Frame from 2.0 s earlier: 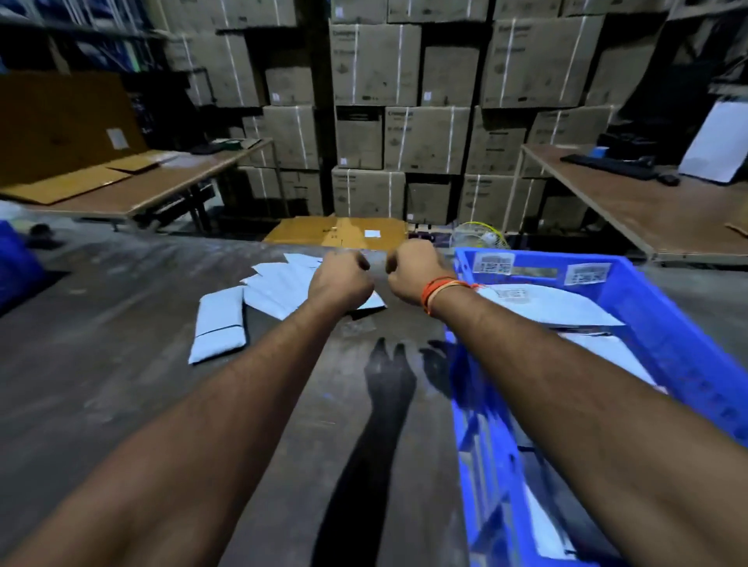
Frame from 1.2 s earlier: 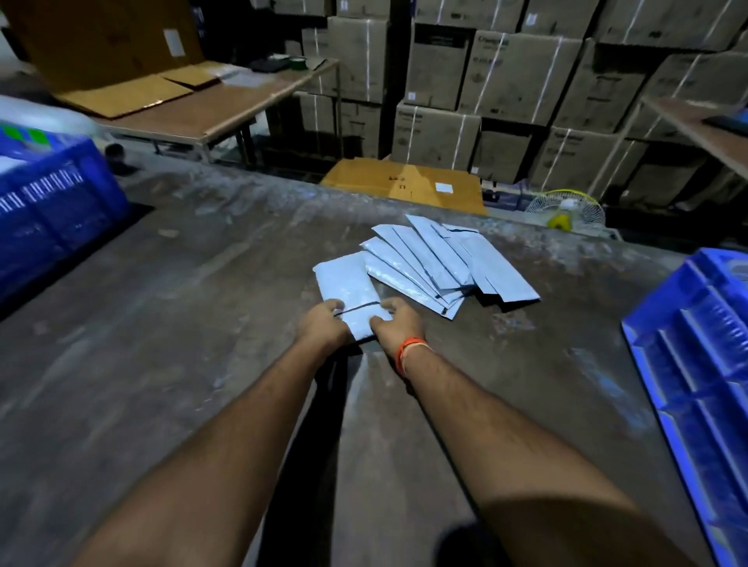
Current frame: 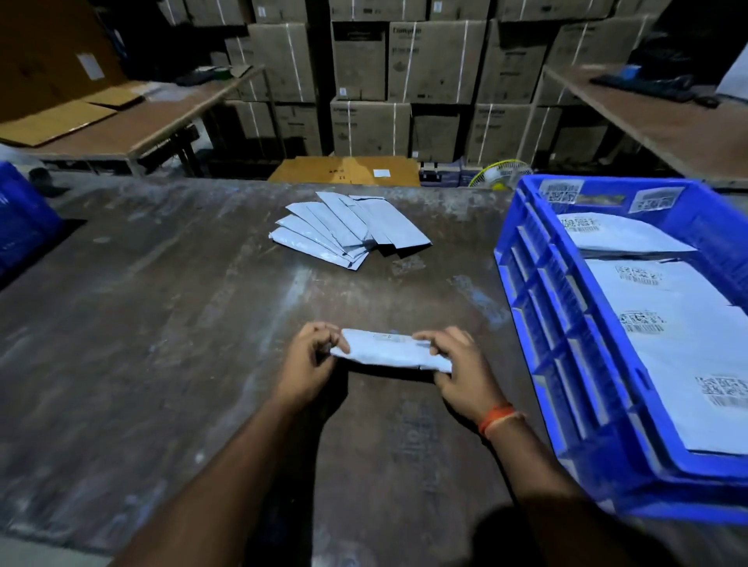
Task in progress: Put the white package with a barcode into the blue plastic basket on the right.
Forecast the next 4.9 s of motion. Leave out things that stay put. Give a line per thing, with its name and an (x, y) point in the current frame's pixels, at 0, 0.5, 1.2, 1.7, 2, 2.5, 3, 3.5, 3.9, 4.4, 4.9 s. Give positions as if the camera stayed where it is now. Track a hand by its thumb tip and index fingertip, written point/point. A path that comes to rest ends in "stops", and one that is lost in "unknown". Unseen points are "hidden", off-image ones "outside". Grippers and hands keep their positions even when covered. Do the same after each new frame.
small white barcode package: (392, 350) (395, 364) (395, 365) (408, 325) (449, 264) (671, 246) (651, 278) (638, 278) stops
flat white barcode package: (402, 227) (402, 227) (402, 227) (402, 227) (402, 227) (402, 227) (402, 227) (402, 227) (402, 227) (389, 211) (388, 218)
white barcode package with black stripe: (314, 223) (314, 223) (314, 223) (314, 223) (314, 223) (314, 223) (314, 223) (314, 223) (314, 223) (314, 223) (333, 238)
white mailer package with black stripe: (307, 231) (307, 231) (307, 231) (307, 231) (307, 231) (307, 231) (307, 231) (307, 231) (307, 231) (307, 231) (329, 247)
left hand: (327, 365)/(348, 353) (370, 362)/(370, 334) (347, 352)/(346, 339) (365, 323)/(363, 309) (404, 258)/(403, 243) (616, 242)/(630, 227) (621, 272)/(612, 264) (624, 257)/(623, 243) (489, 215)/(489, 208) (344, 232)/(333, 215) (334, 215)/(322, 204)
right hand: (448, 376)/(417, 338) (410, 373)/(411, 340) (435, 369)/(445, 345) (444, 325)/(440, 311) (500, 258)/(492, 244) (739, 251)/(735, 237) (720, 278)/(698, 264) (704, 252)/(690, 234) (548, 198)/(530, 189) (366, 244)/(379, 216) (352, 218)/(366, 205)

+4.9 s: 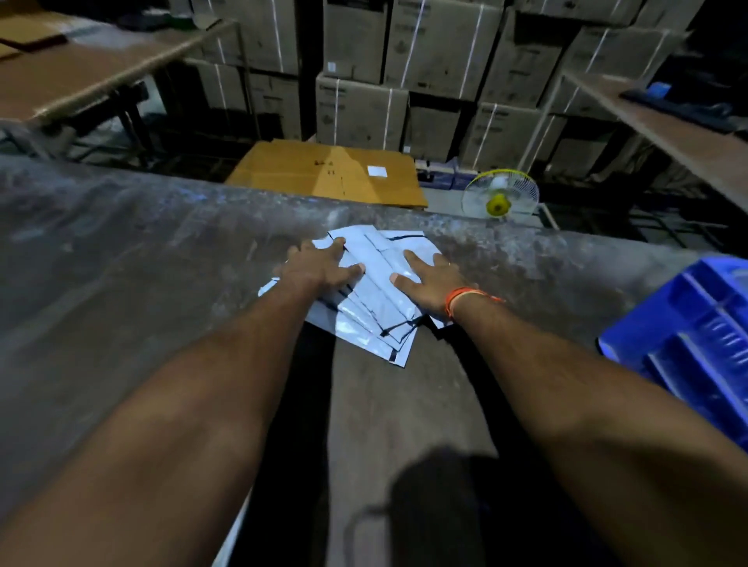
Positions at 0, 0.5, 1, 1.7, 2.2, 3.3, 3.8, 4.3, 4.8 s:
wide white barcode package: (411, 264) (429, 377) (551, 526) outside outside outside outside outside outside
flat white barcode package: (435, 269) (470, 394) (529, 502) stops
padded white barcode package: (376, 267) (401, 386) (442, 510) (452, 498) stops
thin white barcode package: (369, 292) (398, 444) (409, 559) stops
white barcode package with black stripe: (361, 304) (387, 467) (348, 539) stops
white mailer package with black stripe: (354, 317) (381, 492) outside stops
white mailer package with black stripe: (345, 330) (373, 538) hidden hidden hidden hidden hidden hidden hidden
left hand: (362, 264)/(339, 240) (383, 406)/(351, 360) outside/(483, 564) outside outside outside unknown
right hand: (392, 275)/(407, 250) (433, 482)/(430, 372) outside outside outside outside unknown

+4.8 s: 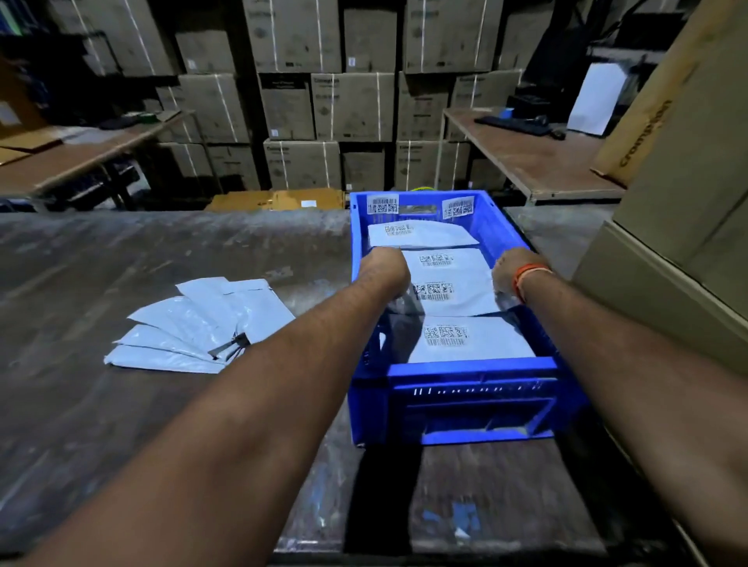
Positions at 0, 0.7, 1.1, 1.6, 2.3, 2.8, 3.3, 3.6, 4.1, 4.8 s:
flat white barcode package: (264, 309) (264, 309) (253, 308) (267, 344) (247, 410) (248, 422) (262, 419) (272, 415) (264, 402) (241, 336)
left hand: (392, 282)/(388, 270) (256, 265)/(278, 256) (229, 326)/(237, 309) (213, 338)/(198, 313) (215, 413)/(223, 383) (201, 408)/(188, 389) (249, 366)/(241, 344) (245, 453)/(260, 397) (208, 416)/(215, 393) (174, 340)/(183, 322)
right hand: (490, 281)/(498, 271) (280, 257)/(289, 250) (262, 341)/(266, 331) (293, 334)/(297, 337) (239, 419)/(257, 390) (246, 457)/(266, 442) (267, 445)/(253, 440) (288, 388)/(296, 368) (286, 407)/(300, 379) (263, 329)/(253, 322)

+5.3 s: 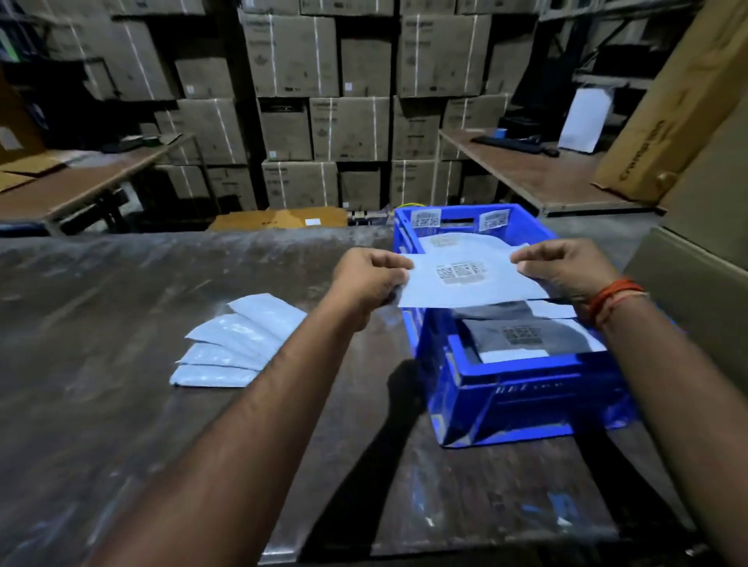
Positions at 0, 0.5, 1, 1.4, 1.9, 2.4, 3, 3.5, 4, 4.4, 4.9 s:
flat white barcode package: (465, 278) (537, 333) stops
padded white barcode package: (271, 316) (271, 316) (271, 316) (264, 312) (292, 308) (328, 410) (328, 423) (320, 426) (298, 322) (422, 233) (482, 228)
left hand: (399, 284)/(407, 275) (484, 305)/(477, 293) (347, 307)/(352, 297) (276, 333)/(282, 322) (266, 325)/(246, 293) (274, 418)/(264, 402) (305, 426)/(306, 395) (261, 436)/(273, 412) (233, 323)/(237, 316) (358, 230)/(362, 228) (428, 225)/(443, 222)
right hand: (522, 271)/(517, 261) (598, 325)/(591, 329) (376, 300)/(373, 299) (300, 353)/(300, 329) (329, 308)/(325, 310) (386, 397)/(386, 379) (339, 421)/(346, 391) (355, 423)/(364, 393) (349, 314)/(345, 302) (475, 228)/(469, 218) (521, 230)/(513, 221)

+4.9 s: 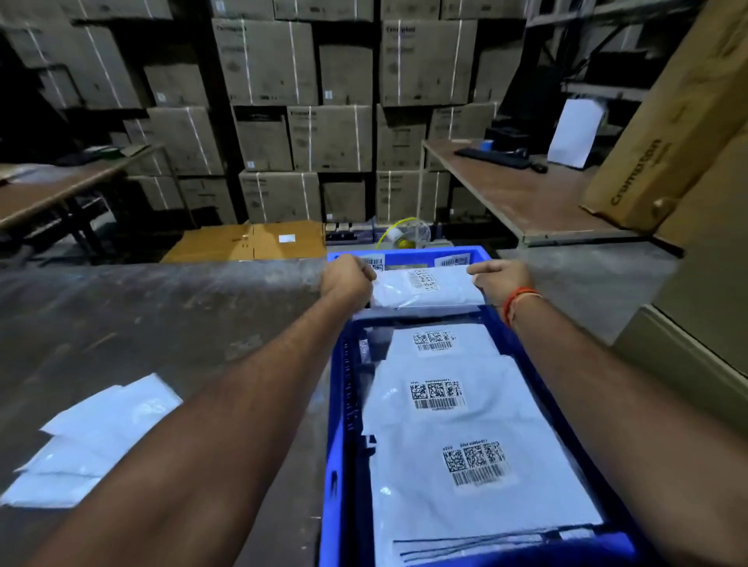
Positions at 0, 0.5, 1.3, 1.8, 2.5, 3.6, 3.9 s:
padded white barcode package: (425, 286) (408, 297) stops
thin white barcode package: (131, 406) (131, 406) (137, 413) (145, 435) outside outside outside
left hand: (356, 282)/(375, 279) (346, 268)/(352, 259) (115, 439)/(147, 414) (109, 446)/(133, 423) outside/(143, 533) outside/(182, 559) outside/(176, 548)
right hand: (477, 287)/(466, 277) (446, 263)/(435, 259) (127, 485)/(148, 444) (156, 438)/(148, 442) (244, 549)/(248, 537) outside outside

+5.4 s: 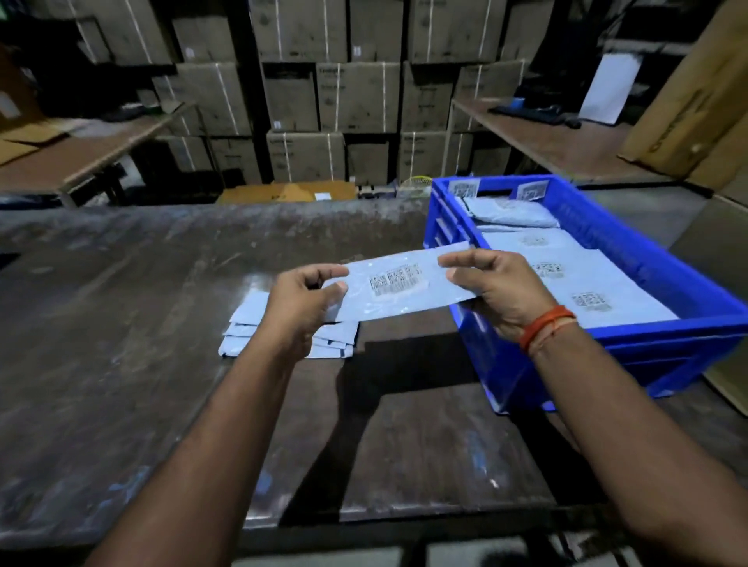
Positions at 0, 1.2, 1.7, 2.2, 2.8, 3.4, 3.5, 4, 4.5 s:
thin white barcode package: (397, 282) (537, 236) stops
white barcode package with black stripe: (254, 309) (254, 309) (254, 309) (309, 315) (376, 386) (376, 411) (379, 409) (425, 389) (386, 395)
left hand: (343, 288)/(347, 277) (469, 196)/(480, 186) (338, 285)/(352, 270) (299, 334)/(313, 321) (314, 368)/(314, 359) (378, 430)/(370, 395) (368, 427)/(360, 391) (335, 426)/(312, 421) (385, 427)/(354, 392)
right hand: (448, 276)/(440, 264) (566, 195)/(556, 194) (384, 263)/(372, 257) (354, 318)/(343, 318) (431, 355)/(432, 369) (406, 424)/(405, 389) (413, 417)/(416, 382) (443, 424)/(463, 412) (438, 406)/(432, 414)

